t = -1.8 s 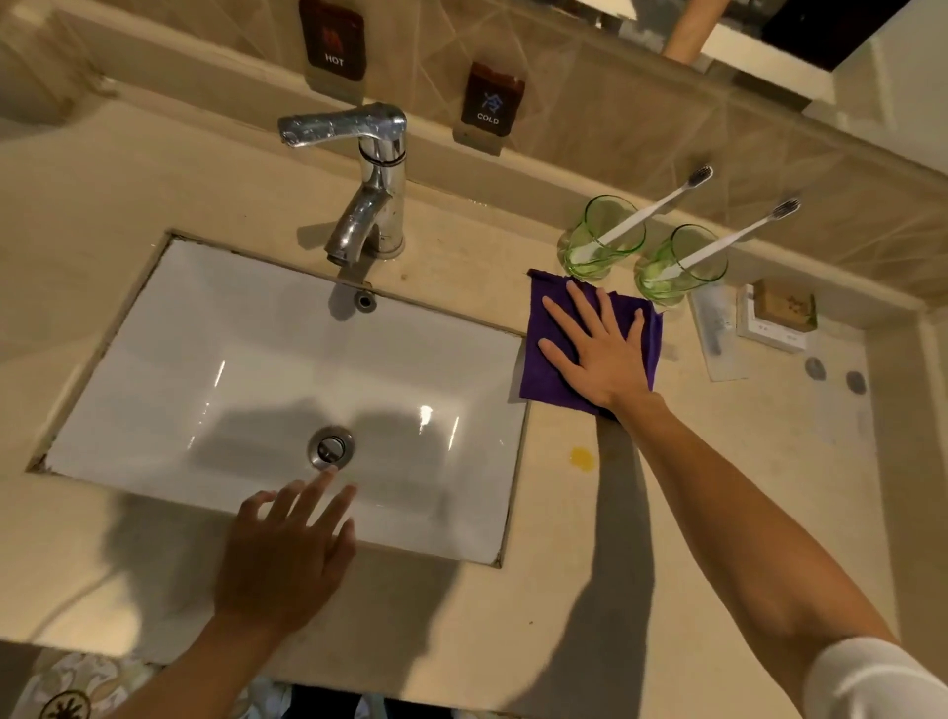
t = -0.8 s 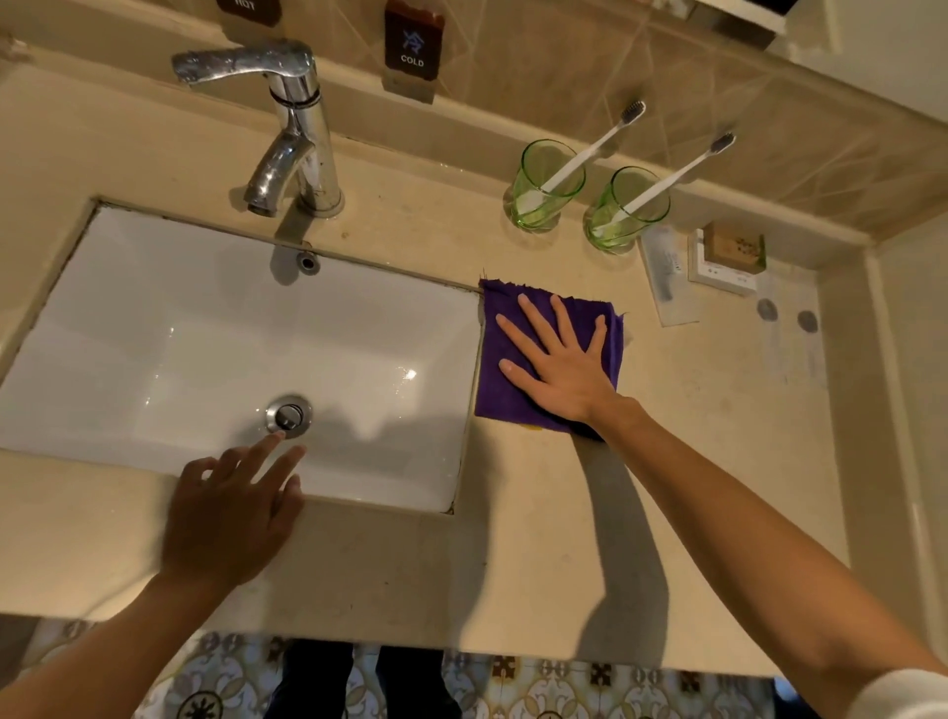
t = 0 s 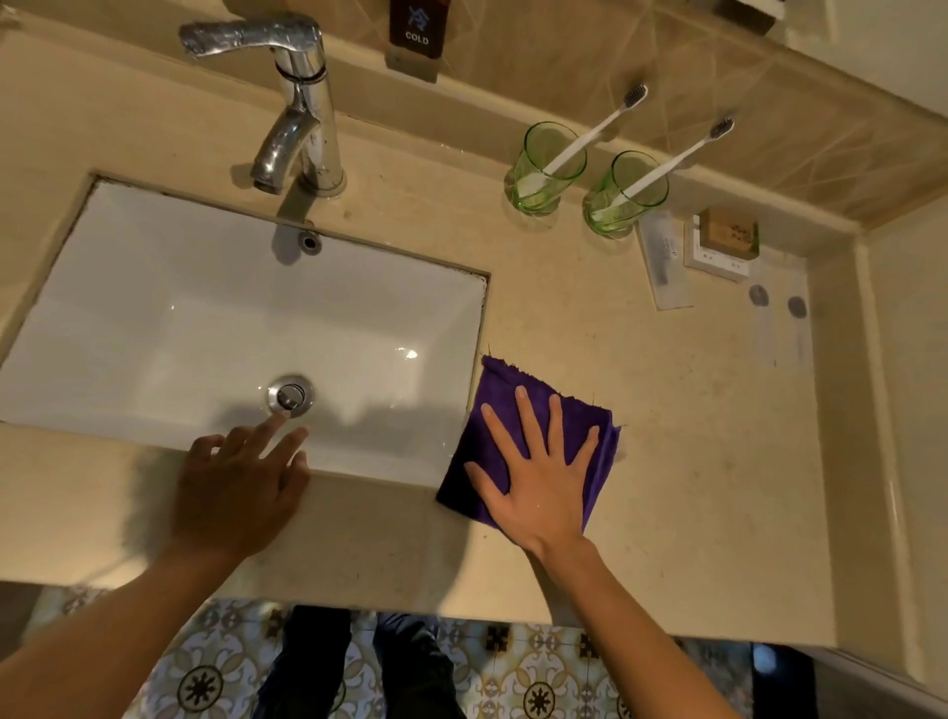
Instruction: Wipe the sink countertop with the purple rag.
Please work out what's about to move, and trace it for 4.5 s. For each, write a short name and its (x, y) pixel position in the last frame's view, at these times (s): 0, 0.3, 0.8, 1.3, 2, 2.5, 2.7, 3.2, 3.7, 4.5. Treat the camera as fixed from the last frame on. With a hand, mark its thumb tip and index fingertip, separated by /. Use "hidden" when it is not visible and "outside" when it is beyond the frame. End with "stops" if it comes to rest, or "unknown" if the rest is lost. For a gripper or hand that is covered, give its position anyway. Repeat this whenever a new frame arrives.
purple rag: (532, 445) (526, 457) (543, 301) (549, 317) (556, 540) (406, 556) (363, 551) (170, 520) (29, 500) (419, 555)
left hand: (292, 461)/(291, 447) (293, 457)/(293, 443) (294, 458)/(294, 441) (291, 458)/(290, 448) (291, 451)/(290, 435) (167, 444)/(182, 409) (14, 420)/(40, 373) outside outside outside
right hand: (473, 463)/(493, 405) (461, 471)/(488, 413) (490, 309)/(501, 265) (501, 324)/(507, 280) (506, 552)/(511, 495) (340, 579)/(352, 516) (291, 573)/(310, 507) (86, 554)/(103, 478) outside (360, 584)/(378, 519)

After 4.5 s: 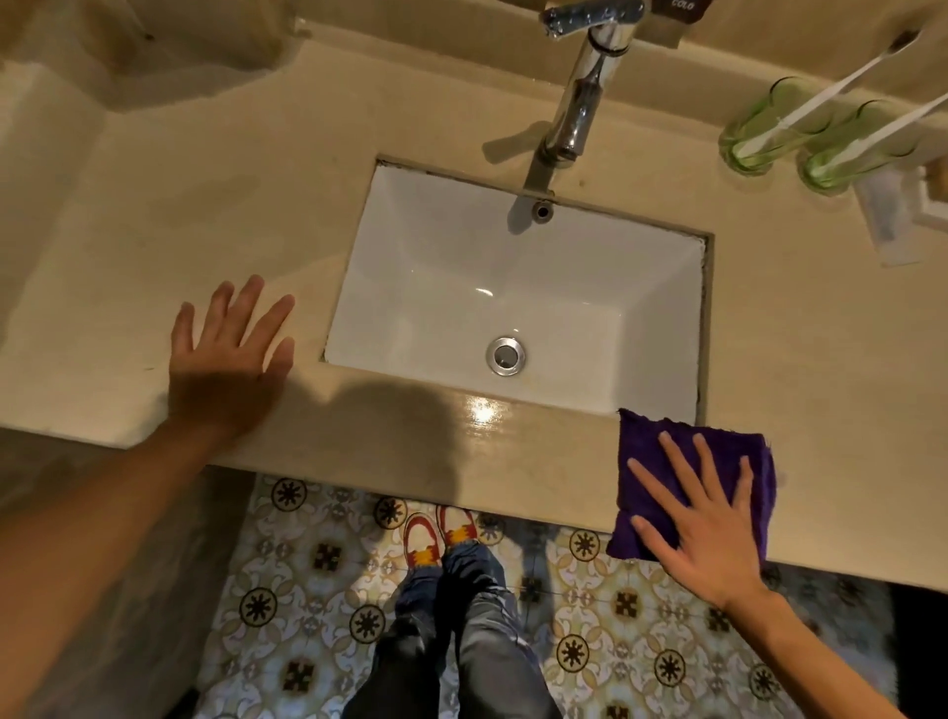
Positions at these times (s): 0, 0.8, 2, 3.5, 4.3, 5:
purple rag: (693, 491) (316, 420) (341, 108) (280, 276) (352, 95) (485, 122)
left hand: (277, 339)/(274, 293) (196, 284)/(211, 257) (202, 257)/(216, 220) (196, 252)/(208, 209) (202, 263)/(216, 224) (203, 260)/(216, 224)
right hand: (637, 514)/(635, 461) (246, 446)/(251, 389) (286, 105)/(299, 68) (239, 272)/(257, 229) (303, 79)/(329, 50) (445, 117)/(462, 86)

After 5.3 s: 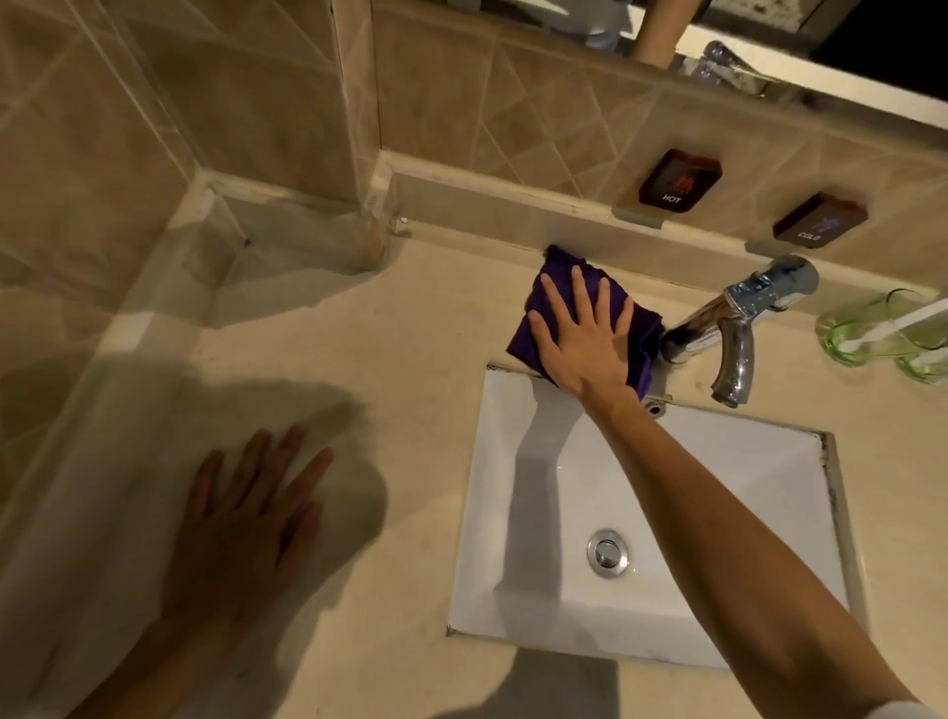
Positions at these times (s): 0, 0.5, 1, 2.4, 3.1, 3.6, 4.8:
purple rag: (587, 323) (504, 309) (613, 324) (771, 352) (778, 375) (774, 354) (916, 453)
left hand: (308, 509)/(320, 453) (305, 507)/(315, 452) (346, 459)/(357, 420) (599, 360)/(600, 324) (598, 360)/(597, 324) (609, 362)/(603, 321) (614, 366)/(603, 324)
right hand: (539, 315)/(552, 276) (454, 317)/(450, 275) (559, 325)/(579, 284) (702, 337)/(698, 304) (714, 363)/(699, 329) (710, 335)/(705, 302) (844, 436)/(848, 395)

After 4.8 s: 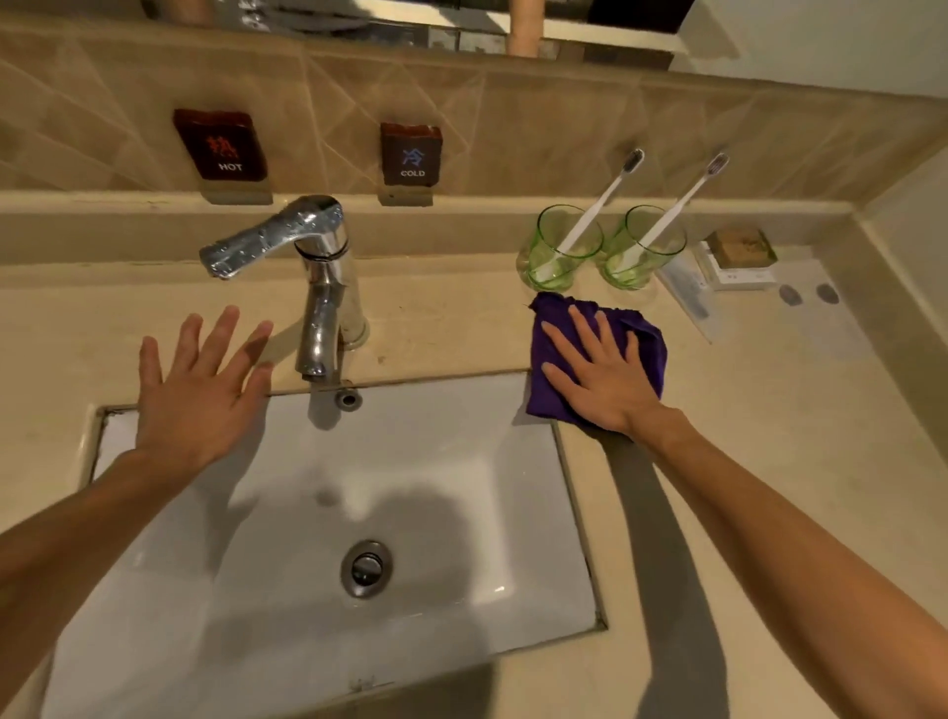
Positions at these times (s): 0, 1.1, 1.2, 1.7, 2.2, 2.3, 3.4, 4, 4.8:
purple rag: (595, 363) (654, 509) (636, 440) (620, 408) (652, 500) (654, 500) (667, 498) stops
left hand: (259, 367)/(258, 323) (429, 653)/(410, 611) (426, 645)/(409, 606) (429, 640)/(410, 600) (426, 646)/(408, 591) (425, 644)/(410, 589) outside/(213, 674) (35, 717)/(73, 628) (84, 576)/(103, 512)
right hand: (547, 366)/(549, 323) (608, 522)/(597, 469) (588, 452)/(579, 404) (581, 435)/(565, 386) (610, 532)/(595, 472) (611, 534)/(595, 471) (524, 676)/(528, 592) (328, 687)/(347, 592) (315, 475)/(367, 399)

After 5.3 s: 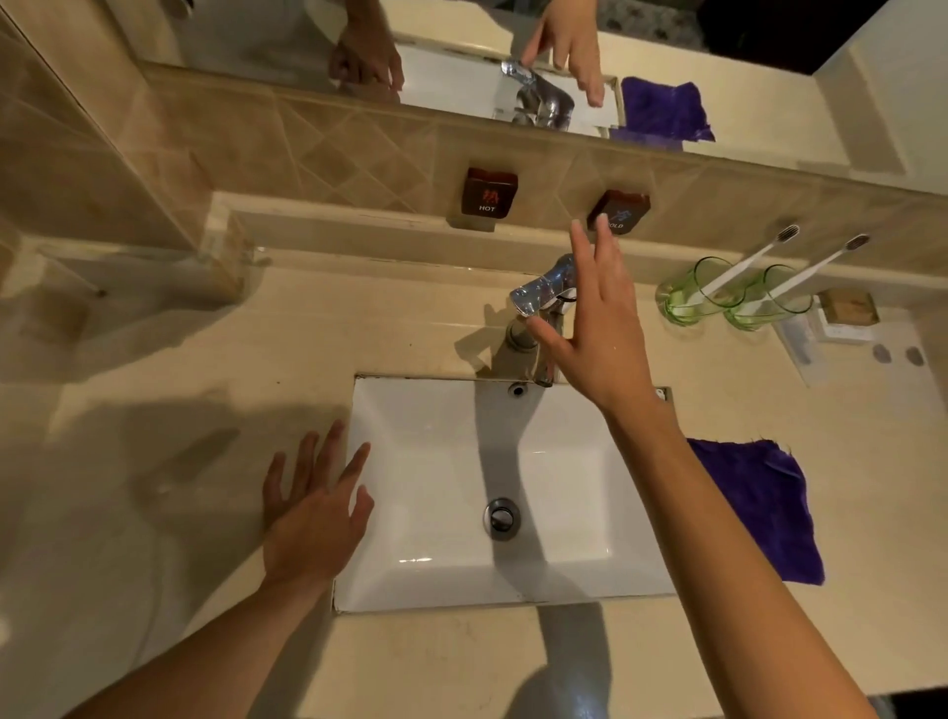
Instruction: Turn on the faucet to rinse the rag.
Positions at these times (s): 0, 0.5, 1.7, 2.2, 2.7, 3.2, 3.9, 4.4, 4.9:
chrome faucet handle: (545, 286) (540, 291) (565, 273) stops
left hand: (355, 490)/(356, 447) (357, 488)/(355, 444) (359, 487)/(342, 440) (374, 418)/(387, 417) (462, 593)/(432, 488) (458, 665)/(421, 563) (613, 656)/(598, 560) (789, 599)/(760, 529) (745, 507)/(683, 475)
right hand: (525, 308)/(580, 225) (518, 300)/(562, 243) (589, 298)/(597, 263) (687, 345)/(689, 322) (665, 587)/(705, 475) (580, 644)/(614, 554) (728, 669)/(777, 591) (899, 626)/(917, 562) (834, 525)/(841, 493)

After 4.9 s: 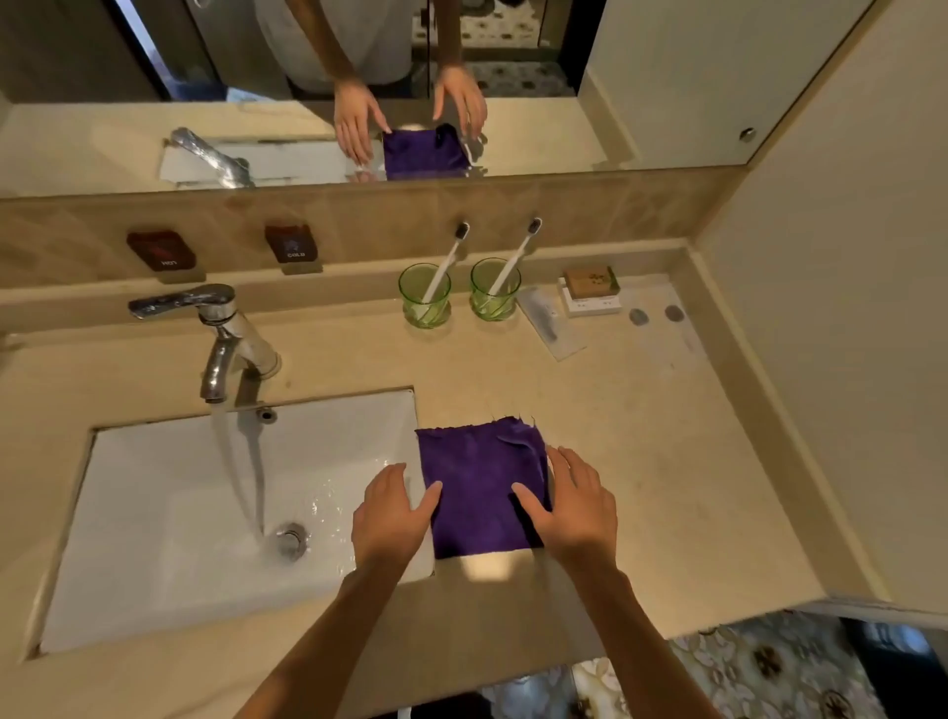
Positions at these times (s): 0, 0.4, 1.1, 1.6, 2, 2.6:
purple rag: (483, 488) (483, 484) (486, 488) (430, 502) (273, 512) (225, 478)
left hand: (438, 480)/(402, 462) (455, 485)/(422, 485) (451, 487)/(449, 491) (378, 497)/(384, 472) (212, 513)/(225, 484) (186, 476)/(176, 444)
right hand: (518, 481)/(548, 450) (511, 476)/(549, 477) (517, 474)/(527, 480) (468, 474)/(467, 460) (315, 494)/(320, 470) (283, 465)/(257, 430)

